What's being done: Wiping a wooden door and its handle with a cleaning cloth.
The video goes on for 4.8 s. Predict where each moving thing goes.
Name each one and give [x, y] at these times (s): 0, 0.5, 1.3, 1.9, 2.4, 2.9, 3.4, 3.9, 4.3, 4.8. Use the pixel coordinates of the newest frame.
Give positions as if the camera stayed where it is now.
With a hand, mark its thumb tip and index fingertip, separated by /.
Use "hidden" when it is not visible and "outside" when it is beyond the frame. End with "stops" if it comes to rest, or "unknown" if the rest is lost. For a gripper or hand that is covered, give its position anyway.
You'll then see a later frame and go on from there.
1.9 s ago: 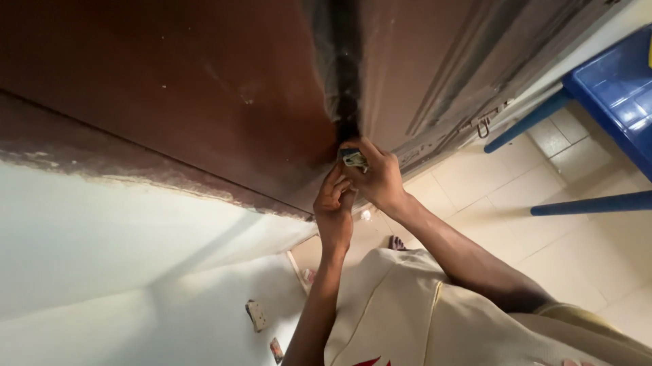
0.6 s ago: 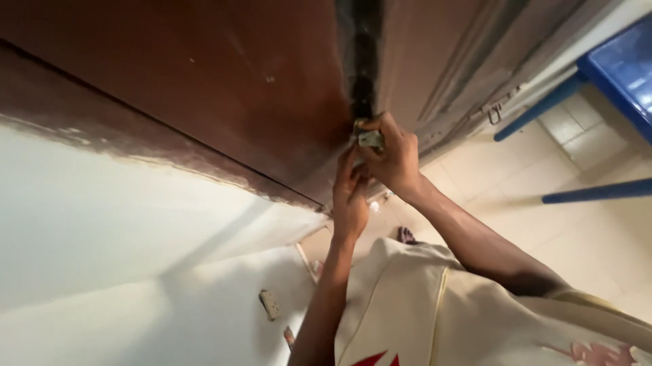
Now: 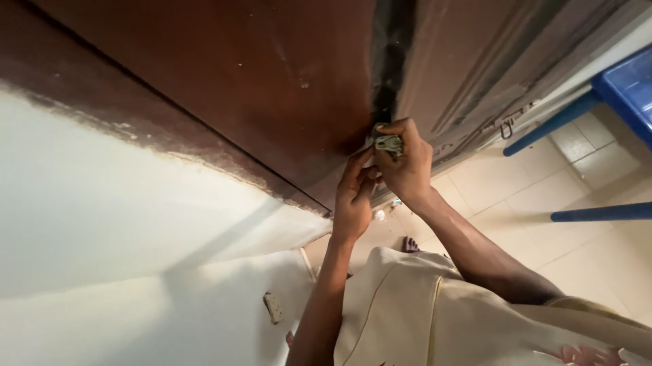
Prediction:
patterned green and blue cleaning cloth: [386, 143] [389, 137] [397, 163] [405, 133] [403, 121] [396, 116] [388, 120] [385, 149] [392, 133] [392, 134]
left hand: [374, 178]/[376, 150] [378, 182]/[374, 147] [384, 189]/[373, 161] [396, 178]/[383, 139] [400, 182]/[383, 137] [403, 173]/[389, 133] [401, 170]/[382, 129] [387, 189]/[378, 158] [390, 171]/[382, 138] [385, 179]/[380, 146]
right hand: [379, 145]/[386, 131] [384, 140]/[387, 125] [391, 172]/[388, 151] [393, 139]/[403, 120] [401, 127]/[409, 112] [385, 125]/[394, 108] [382, 127]/[390, 108] [383, 152]/[388, 135] [388, 131]/[397, 115] [386, 137]/[395, 124]

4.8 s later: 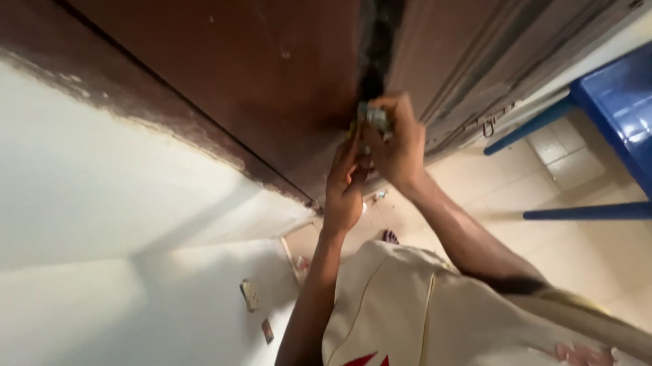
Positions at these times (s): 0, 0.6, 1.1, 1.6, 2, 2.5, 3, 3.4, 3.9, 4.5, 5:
patterned green and blue cleaning cloth: [373, 120] [366, 136] [369, 136] [359, 137] [330, 167] [343, 151] [335, 151] [333, 149] [326, 162] [307, 144] [302, 174]
left hand: [364, 166]/[360, 132] [357, 173]/[359, 148] [359, 161]/[361, 141] [354, 166]/[350, 142] [317, 191]/[311, 171] [329, 170]/[322, 156] [324, 171]/[317, 155] [317, 160]/[312, 151] [311, 176]/[308, 174] [291, 166]/[284, 159] [286, 184]/[282, 177]
right hand: [366, 122]/[376, 109] [363, 138]/[371, 126] [365, 136]/[373, 123] [358, 137]/[361, 120] [339, 172]/[338, 155] [355, 142]/[361, 133] [350, 144]/[355, 140] [346, 139]/[349, 132] [340, 158]/[344, 151] [326, 134]/[337, 128] [314, 166]/[323, 161]

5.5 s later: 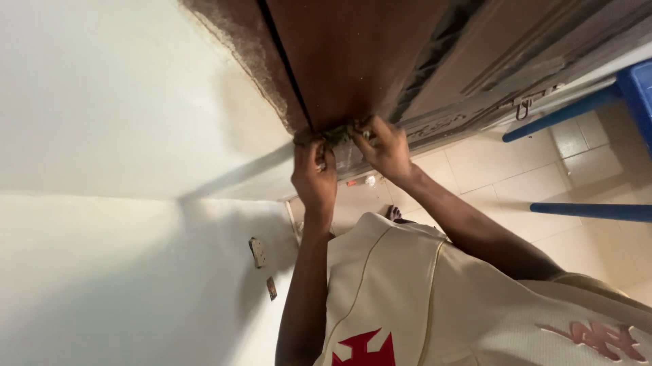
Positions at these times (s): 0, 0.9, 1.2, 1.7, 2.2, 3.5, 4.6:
patterned green and blue cleaning cloth: [339, 134] [348, 140] [370, 123] [374, 128] [404, 89] [412, 95] [395, 105]
left hand: [327, 149]/[322, 140] [338, 151]/[336, 150] [357, 138]/[355, 139] [365, 139]/[368, 136] [390, 110]/[398, 106] [393, 117]/[391, 94] [391, 139]/[388, 110]
right hand: [354, 133]/[362, 126] [362, 136]/[367, 131] [375, 119]/[380, 109] [385, 125]/[388, 119] [413, 86]/[420, 77] [407, 109]/[416, 91] [409, 118]/[410, 93]

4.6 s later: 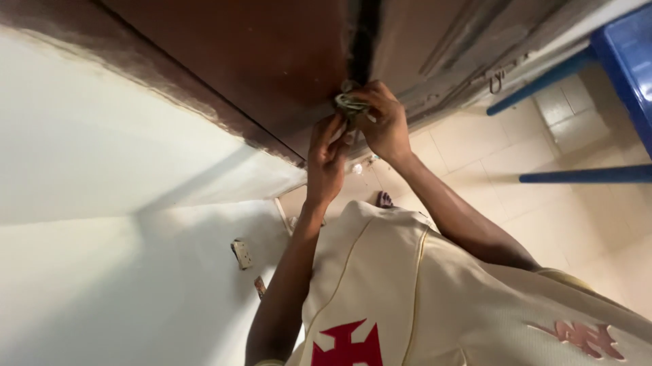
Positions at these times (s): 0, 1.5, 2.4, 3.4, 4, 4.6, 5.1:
patterned green and blue cleaning cloth: [349, 105] [355, 99] [358, 103] [358, 116] [358, 118] [389, 96] [408, 58]
left hand: [349, 139]/[343, 110] [356, 147]/[338, 113] [362, 143]/[352, 112] [367, 151]/[353, 125] [354, 146]/[348, 126] [390, 117]/[390, 106] [393, 90]/[395, 74]
right hand: [366, 116]/[362, 91] [367, 111]/[362, 98] [369, 111]/[365, 93] [371, 122]/[367, 108] [358, 125]/[357, 118] [393, 98]/[396, 88] [408, 71]/[416, 56]

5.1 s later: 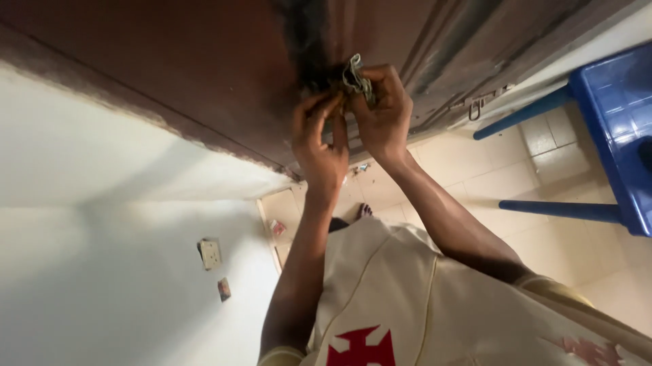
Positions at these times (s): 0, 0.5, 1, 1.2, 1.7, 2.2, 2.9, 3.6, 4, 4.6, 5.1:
patterned green and blue cleaning cloth: [352, 81] [345, 132] [354, 114] [347, 112] [340, 90] [343, 108] [345, 99] [343, 58] [341, 41] [340, 64] outside
left hand: [337, 111]/[337, 95] [338, 145]/[337, 138] [335, 132]/[331, 115] [335, 127]/[330, 113] [329, 108]/[328, 90] [331, 121]/[331, 110] [330, 112]/[325, 103] [339, 89]/[329, 85] [335, 77]/[327, 72] [342, 87]/[332, 84] [339, 14]/[326, 7]
right hand: [355, 93]/[360, 80] [348, 136]/[349, 126] [379, 114]/[381, 95] [354, 128]/[357, 103] [354, 91]/[354, 81] [355, 109]/[352, 98] [352, 102]/[353, 91] [331, 74]/[342, 44] [334, 57]/[347, 18] [354, 68]/[352, 44] outside

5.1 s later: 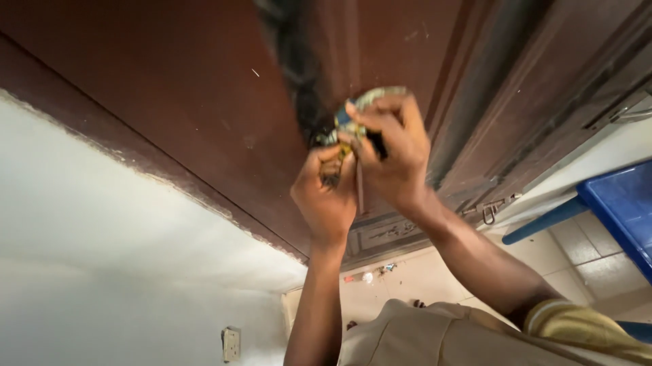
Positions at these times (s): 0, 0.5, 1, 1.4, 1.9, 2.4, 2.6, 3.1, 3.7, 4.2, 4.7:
patterned green and blue cleaning cloth: [348, 124] [350, 156] [355, 147] [351, 119] [357, 143] [363, 208] [364, 216] [362, 207] [403, 211] [367, 224] [397, 217]
left hand: [351, 155]/[344, 152] [349, 177]/[345, 174] [353, 171]/[346, 171] [353, 145]/[340, 142] [357, 167]/[350, 166] [360, 219]/[357, 218] [360, 224]/[357, 223] [357, 219]/[353, 219] [394, 222]/[392, 218] [356, 232]/[355, 226] [386, 224]/[383, 218]
right hand: [347, 132]/[353, 115] [361, 160]/[355, 151] [356, 155]/[360, 136] [367, 127]/[352, 110] [370, 151]/[361, 137] [375, 214]/[368, 200] [370, 221]/[368, 208] [368, 216]/[366, 205] [407, 218]/[400, 208] [371, 234]/[369, 216] [398, 228]/[399, 208]

